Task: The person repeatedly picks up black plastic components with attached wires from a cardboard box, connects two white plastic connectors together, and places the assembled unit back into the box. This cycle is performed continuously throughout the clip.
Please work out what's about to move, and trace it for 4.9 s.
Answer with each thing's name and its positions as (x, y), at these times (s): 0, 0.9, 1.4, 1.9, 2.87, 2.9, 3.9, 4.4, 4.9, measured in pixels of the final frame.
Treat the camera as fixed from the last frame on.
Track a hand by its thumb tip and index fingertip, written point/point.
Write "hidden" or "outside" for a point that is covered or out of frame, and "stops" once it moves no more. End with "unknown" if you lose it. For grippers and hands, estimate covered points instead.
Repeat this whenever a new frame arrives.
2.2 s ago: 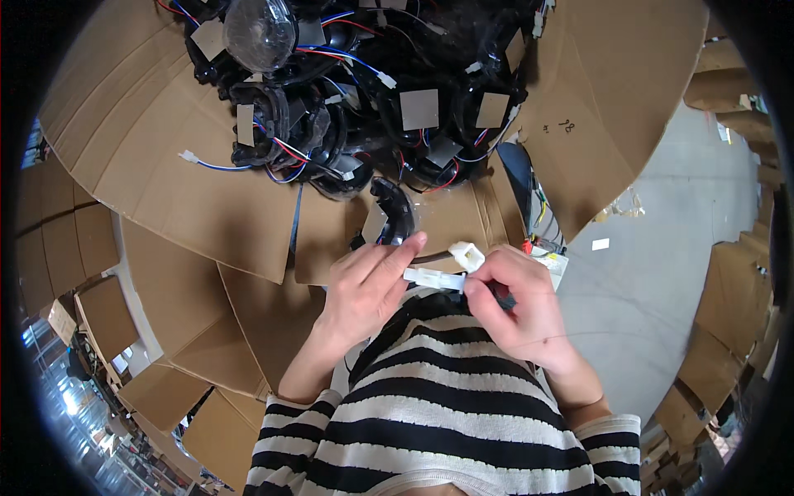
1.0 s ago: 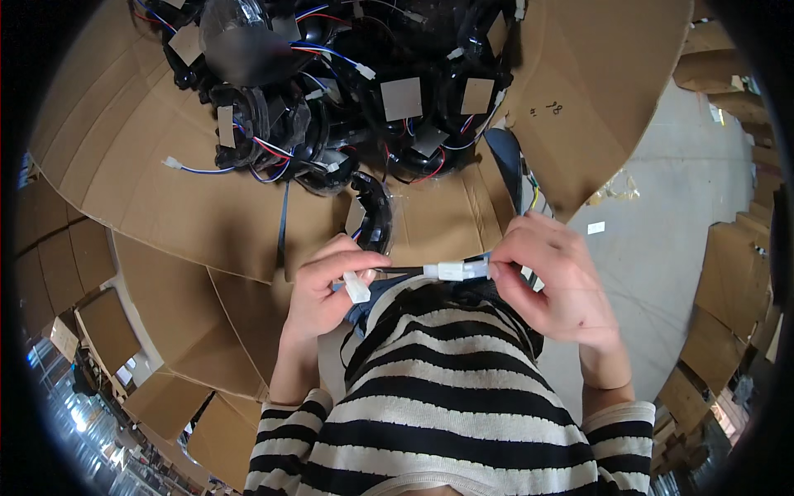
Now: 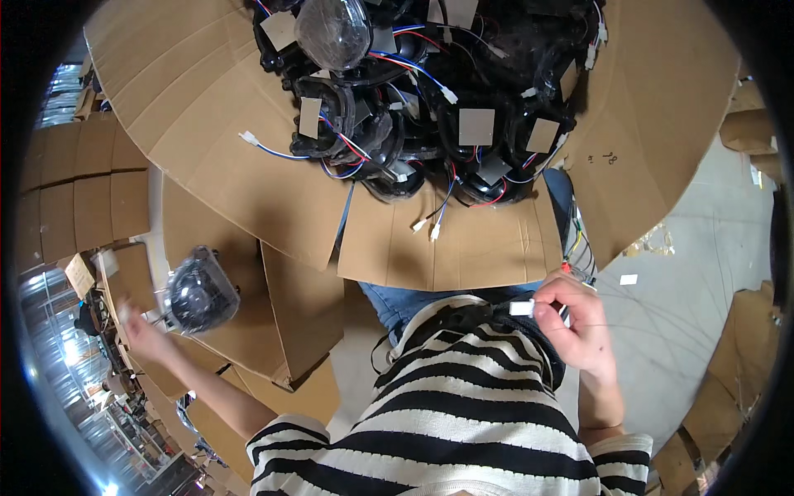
white test connector with cable: (521, 309) (509, 317) (498, 318) (492, 306) (531, 295) (532, 295) (520, 317) (542, 326) (520, 318)
black wired lamp with clear lens: (323, 117) (325, 138) (432, 233) (466, 257) (463, 241) (463, 238) (465, 241) (437, 252) (238, 270)
left hand: (130, 312)/(128, 304) (308, 140)/(311, 129) (418, 228)/(436, 216) (451, 300)/(474, 276) (448, 283)/(462, 272) (447, 285)/(461, 275) (448, 309)/(457, 309) (337, 351)/(350, 330) (203, 280)/(209, 275)
right hand: (540, 310)/(540, 309) (527, 318)/(526, 318) (518, 319)/(521, 316) (512, 310)/(516, 305) (549, 298)/(546, 292) (549, 301)/(546, 296) (543, 320)/(543, 313) (557, 327)/(558, 321) (535, 319)/(536, 312)

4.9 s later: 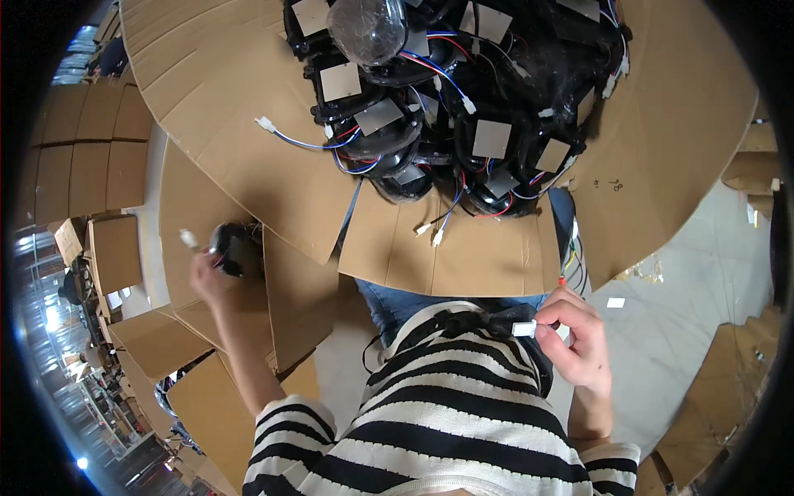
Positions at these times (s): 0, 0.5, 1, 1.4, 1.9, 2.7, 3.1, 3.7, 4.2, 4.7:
white test connector with cable: (524, 330) (511, 323) (498, 329) (490, 336) (493, 328) (481, 326) (486, 322) (545, 326) (538, 334) (524, 332)
black wired lamp with clear lens: (383, 128) (383, 128) (383, 128) (375, 130) (384, 209) (430, 250) (440, 253) (445, 249) (463, 248) (455, 246)
left hand: (199, 257)/(205, 252) (322, 151)/(345, 153) (322, 119)/(341, 122) (359, 125)/(359, 125) (361, 173)/(373, 162) (460, 313)/(477, 275) (451, 326)/(474, 293) (456, 305)/(468, 294) (444, 303)/(456, 298) (448, 319)/(460, 318)
right hand: (538, 331)/(540, 325) (524, 323)/(526, 322) (514, 331)/(514, 327) (512, 333)/(512, 329) (508, 330)/(508, 324) (501, 327)/(505, 321) (510, 323)/(517, 318) (553, 327)/(557, 323) (554, 333)/(557, 329) (541, 336)/(546, 331)

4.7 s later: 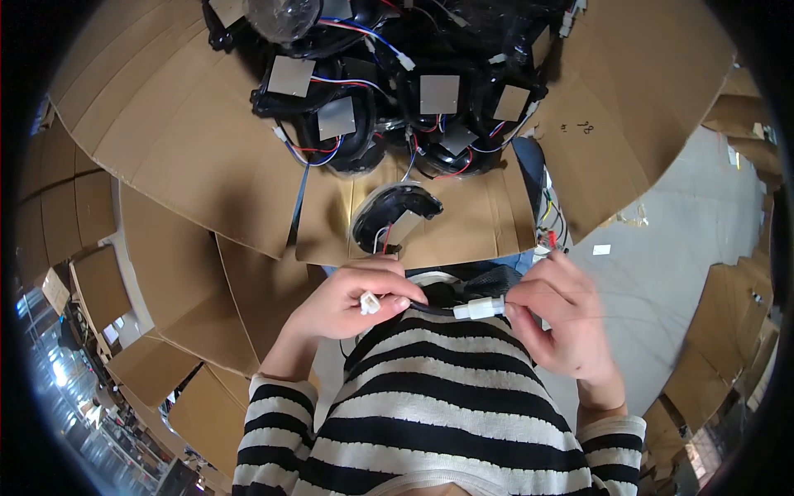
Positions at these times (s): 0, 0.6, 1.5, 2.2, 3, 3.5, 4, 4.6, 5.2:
white test connector with cable: (493, 306) (535, 300) (483, 301) (451, 304) (461, 307) (461, 285) (517, 282) (520, 298) (513, 275)
black wired lamp with clear lens: (395, 219) (230, 316) hidden hidden hidden hidden hidden hidden hidden
black wired lamp with clear lens: (341, 122) (341, 122) (341, 122) (363, 200) (395, 232) (400, 228) (389, 226) (395, 218) (394, 218)
left hand: (406, 301)/(419, 297) (106, 392)/(105, 377) (308, 147)/(316, 155) (332, 175)/(349, 165) (412, 298)/(411, 303) (420, 291)/(415, 294) (406, 282)/(416, 272) (399, 269)/(403, 277) (417, 262)/(413, 278)
right hand: (513, 308)/(518, 303) (549, 301)/(549, 294) (500, 300)/(502, 297) (472, 303)/(471, 297) (480, 303)/(482, 296) (485, 287)/(489, 281) (527, 288)/(528, 284) (534, 298)/(538, 296) (529, 276)/(532, 278)

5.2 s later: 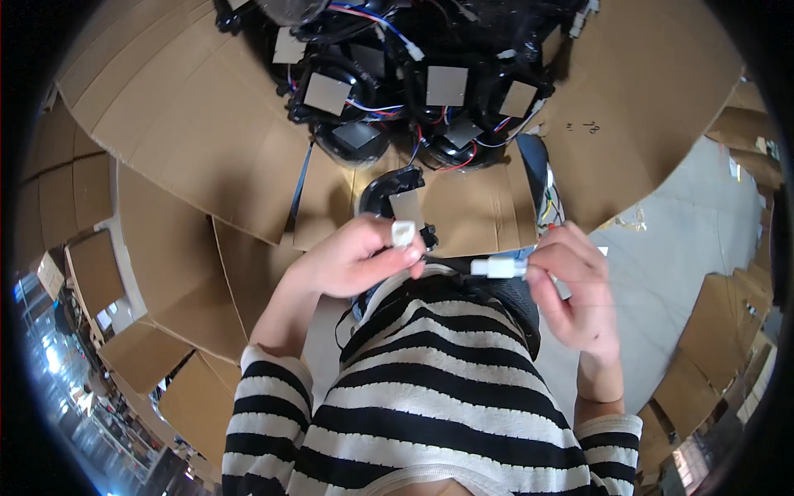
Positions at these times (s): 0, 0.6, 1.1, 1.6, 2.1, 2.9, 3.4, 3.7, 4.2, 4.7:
white test connector with cable: (516, 268) (542, 274) (502, 279) (492, 292) (467, 285) (472, 291) (476, 296) (468, 303) (519, 293) (505, 290)
black wired lamp with clear lens: (396, 207) (167, 256) (210, 230) hidden hidden hidden hidden hidden hidden hidden
black wired lamp with clear lens: (330, 93) (330, 93) (330, 93) (330, 92) (390, 211) (413, 211) (426, 227) (426, 232) (405, 217) (417, 202)
left hand: (420, 251)/(414, 268) (57, 341)/(60, 332) (157, 231)/(159, 226) (356, 117)/(355, 115) (360, 159)/(373, 164) (419, 261)/(432, 248) (404, 293)/(400, 308) (414, 306)/(401, 319) (411, 262)/(435, 247) (409, 249)/(432, 232)
right hand: (532, 270)/(535, 272) (553, 280)/(553, 282) (519, 285)/(518, 286) (510, 297)/(511, 295) (487, 287)/(488, 286) (490, 295)/(495, 294) (496, 298)/(497, 296) (483, 307)/(491, 304) (541, 297)/(542, 297) (525, 297)/(527, 298)

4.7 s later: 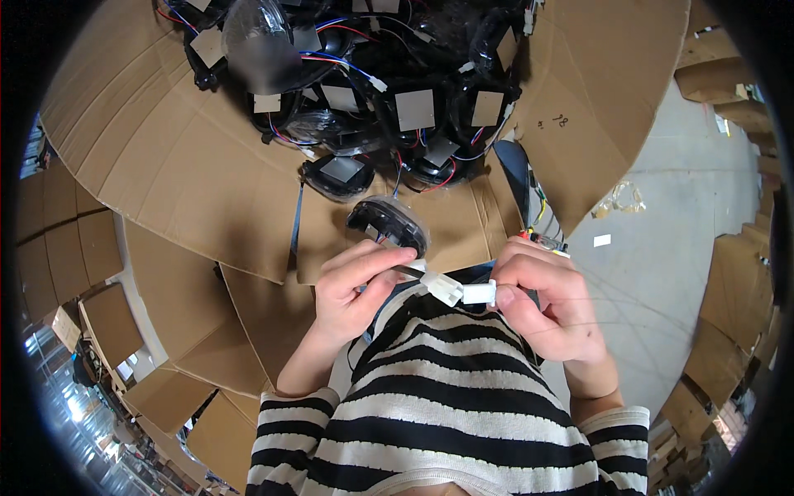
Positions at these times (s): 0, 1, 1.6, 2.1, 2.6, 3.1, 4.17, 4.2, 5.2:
white test connector with cable: (479, 294) (468, 279) (494, 283) (480, 274) (436, 280) (409, 302) (468, 294) (467, 296) (436, 264)
black wired lamp with clear lens: (388, 227) (390, 220) (168, 315) hidden hidden hidden hidden hidden hidden
black wired lamp with clear lens: (339, 175) (339, 175) (339, 175) (339, 175) (373, 222) (400, 270) (373, 205) stops
black wired lamp with clear lens: (258, 38) (258, 38) (258, 38) (258, 38) (258, 38) (260, 92) (305, 152) stops
left hand: (393, 270)/(409, 251) (380, 274)/(395, 253) (106, 343)/(99, 337) (353, 218)/(344, 200) (375, 258)/(372, 248) (403, 265)/(388, 258) (376, 222)/(383, 211) (375, 220)/(385, 205) (404, 250)/(418, 200)
right hand: (499, 298)/(502, 299) (485, 284)/(488, 284) (515, 284)/(513, 290) (500, 275)/(501, 283) (453, 282)/(455, 279) (421, 302)/(426, 300) (485, 294)/(483, 294) (484, 296)/(482, 296) (457, 271)/(461, 272)

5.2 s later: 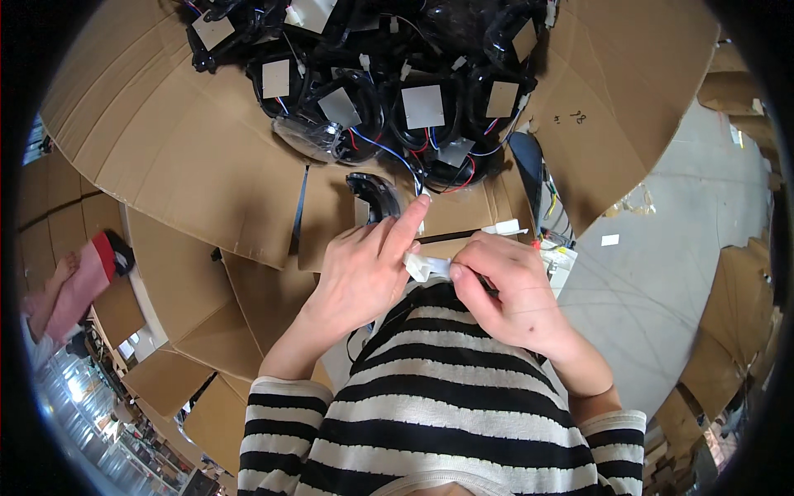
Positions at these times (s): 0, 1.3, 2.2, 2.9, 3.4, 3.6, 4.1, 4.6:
white test connector with cable: (438, 267) (503, 294) (530, 332) (663, 420) (664, 422) (662, 417) (544, 310) (453, 290)
black wired lamp with clear lens: (375, 202) (408, 210) (377, 232) hidden hidden hidden hidden hidden
black wired lamp with clear lens: (346, 109) (346, 109) (346, 109) (346, 109) (342, 109) (344, 108) (417, 176) (387, 215)
black wired lamp with clear lens: (308, 138) (308, 138) (308, 138) (308, 138) (308, 138) (308, 138) (306, 149) (301, 152)
left hand: (406, 247)/(422, 196) (395, 267)/(406, 265) (268, 341)/(284, 318) (213, 240)/(210, 233) (354, 146)/(355, 134) (352, 144)/(350, 135) (386, 176)/(394, 173) (413, 233)/(425, 202)
right hand: (460, 275)/(464, 276) (521, 294)/(522, 295) (541, 325)/(543, 332) (676, 495)/(669, 490) (672, 491)/(672, 485) (674, 486)/(675, 483) (554, 305)/(540, 314) (471, 293)/(472, 293)

